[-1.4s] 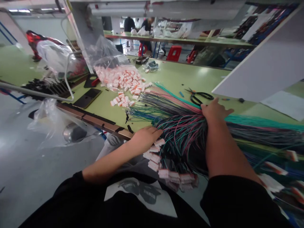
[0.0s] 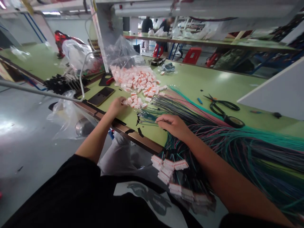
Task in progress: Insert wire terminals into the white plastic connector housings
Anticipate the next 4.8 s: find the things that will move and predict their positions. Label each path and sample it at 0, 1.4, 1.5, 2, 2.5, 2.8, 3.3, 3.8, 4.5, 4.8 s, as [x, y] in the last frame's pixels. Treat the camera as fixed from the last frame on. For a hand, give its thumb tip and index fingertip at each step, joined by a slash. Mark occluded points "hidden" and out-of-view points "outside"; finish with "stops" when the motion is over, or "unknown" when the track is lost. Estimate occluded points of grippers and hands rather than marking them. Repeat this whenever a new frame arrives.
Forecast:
white and orange connector housing: [125, 102] [148, 121] [148, 121] [149, 121] [148, 122] [150, 123] [147, 121] [150, 130] [150, 125] [150, 124]
thin green wire: [155, 122] [155, 125] [155, 126] [155, 125] [154, 126] [154, 126] [157, 125] [159, 134] [158, 131] hidden
thin blue wire: hidden hidden hidden hidden hidden hidden hidden [164, 123] [183, 114] [156, 124]
left hand: [129, 107]/[129, 104] [148, 116]/[151, 117] [149, 118]/[151, 117] [152, 120]/[151, 117] [153, 120]/[151, 119] [154, 122]/[152, 120] [151, 122]/[150, 120] [153, 130]/[154, 127] [154, 124]/[153, 123] [153, 123]/[152, 121]
right hand: [157, 123]/[153, 124] [158, 126]/[157, 129] [158, 126]/[158, 129] [158, 126]/[158, 130] [157, 127]/[157, 131] [156, 128]/[157, 131] [164, 118]/[162, 119] [168, 123]/[168, 126] [182, 113]/[183, 116] [160, 124]/[158, 126]

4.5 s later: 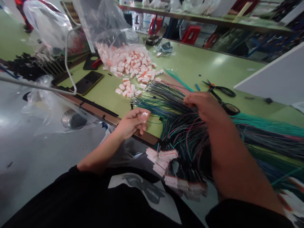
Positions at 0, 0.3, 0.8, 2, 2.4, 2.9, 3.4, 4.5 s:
white and orange connector housing: [145, 116] [145, 114] [144, 114] [146, 115] [150, 124] [149, 122] [149, 119] [146, 115]
thin blue wire: [182, 101] [152, 115] [151, 117] [151, 117] [158, 121] hidden hidden hidden
thin black wire: hidden hidden hidden hidden hidden [173, 104] [188, 93] [157, 116]
left hand: [149, 116]/[149, 113] [148, 114]/[148, 111] [148, 113]/[147, 111] [152, 117]/[149, 113] [154, 126]/[153, 122] [154, 125]/[153, 120] [154, 120]/[152, 117] [150, 117]/[150, 112]
right hand: [181, 101]/[182, 105] [156, 114]/[154, 117] [156, 117]/[156, 121] [152, 119]/[154, 125] [168, 106]/[164, 107] [174, 102]/[171, 101] [189, 91]/[188, 95] [162, 115]/[160, 117]

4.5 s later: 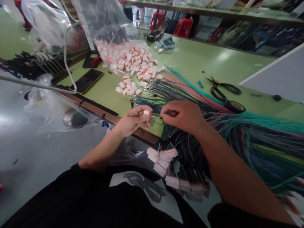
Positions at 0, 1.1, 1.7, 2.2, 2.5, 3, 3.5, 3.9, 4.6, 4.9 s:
white and orange connector housing: [147, 113] [147, 115] [147, 118] [148, 120] [148, 119] [148, 119] [148, 114] [147, 112] [148, 112] [149, 115]
thin dark wire: hidden hidden hidden hidden [181, 102] [186, 100] [156, 105] [156, 111] [154, 114] [153, 116]
left hand: [151, 116]/[150, 111] [152, 118]/[148, 114] [150, 120]/[151, 116] [152, 122]/[152, 118] [152, 122]/[152, 118] [152, 122]/[152, 117] [152, 114]/[151, 111] [150, 113]/[149, 108] [151, 114]/[149, 110] [155, 118]/[150, 113]
right hand: [163, 114]/[161, 116] [155, 117]/[157, 122] [183, 96]/[178, 100] [181, 102]/[179, 102] [185, 103]/[181, 102] [189, 101]/[184, 103] [160, 105]/[155, 103] [159, 110]/[157, 114] [159, 117]/[158, 121] [155, 118]/[155, 122]

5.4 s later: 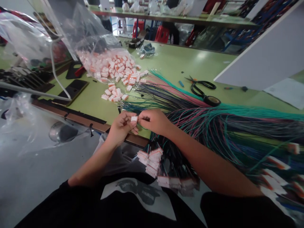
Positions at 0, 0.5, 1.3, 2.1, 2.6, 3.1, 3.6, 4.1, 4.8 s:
thin dark wire: [139, 119] [146, 124] hidden hidden hidden hidden hidden hidden hidden
thin dark gray wire: hidden [180, 101] [160, 94] [142, 115] [140, 117] [139, 119] [138, 119] [143, 119] hidden
thin gray wire: hidden hidden hidden hidden hidden hidden hidden [180, 100] [141, 109]
right hand: [139, 121]/[139, 124] [184, 103]/[179, 106] [160, 97]/[158, 97] [146, 116]/[146, 120] [145, 117]/[145, 121] [141, 120]/[143, 123] [140, 120]/[141, 124] [182, 99]/[183, 101] [144, 109]/[140, 109]

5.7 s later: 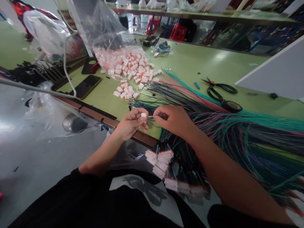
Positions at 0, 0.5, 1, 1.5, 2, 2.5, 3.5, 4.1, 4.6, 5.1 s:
thin gray wire: [152, 116] [151, 116] [151, 117] [151, 118] [157, 120] hidden hidden hidden hidden hidden
thin pink wire: hidden hidden hidden hidden hidden hidden [207, 104] [192, 88] [153, 114] [153, 115]
right hand: [157, 116]/[156, 120] [156, 116]/[156, 121] [153, 117]/[152, 120] [152, 116]/[152, 120] [214, 105]/[211, 106] [214, 106]/[211, 110] [210, 105]/[207, 105] [192, 90]/[187, 91] [157, 113]/[155, 116] [158, 115]/[158, 120]

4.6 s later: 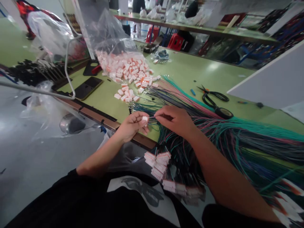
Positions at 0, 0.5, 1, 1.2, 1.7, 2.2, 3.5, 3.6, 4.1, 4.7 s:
thin pink wire: [153, 117] [152, 118] [152, 119] [151, 119] [150, 120] [167, 123] [157, 121] [155, 121] hidden hidden
thin teal wire: hidden hidden hidden hidden hidden [211, 104] [169, 95] [159, 103] [155, 115] [153, 118]
right hand: [157, 116]/[154, 119] [157, 118]/[157, 123] [154, 119]/[156, 124] [154, 119]/[156, 124] [150, 119]/[150, 125] [213, 103]/[206, 101] [171, 99]/[166, 99] [162, 106]/[158, 104] [158, 116]/[158, 120] [158, 117]/[158, 122]

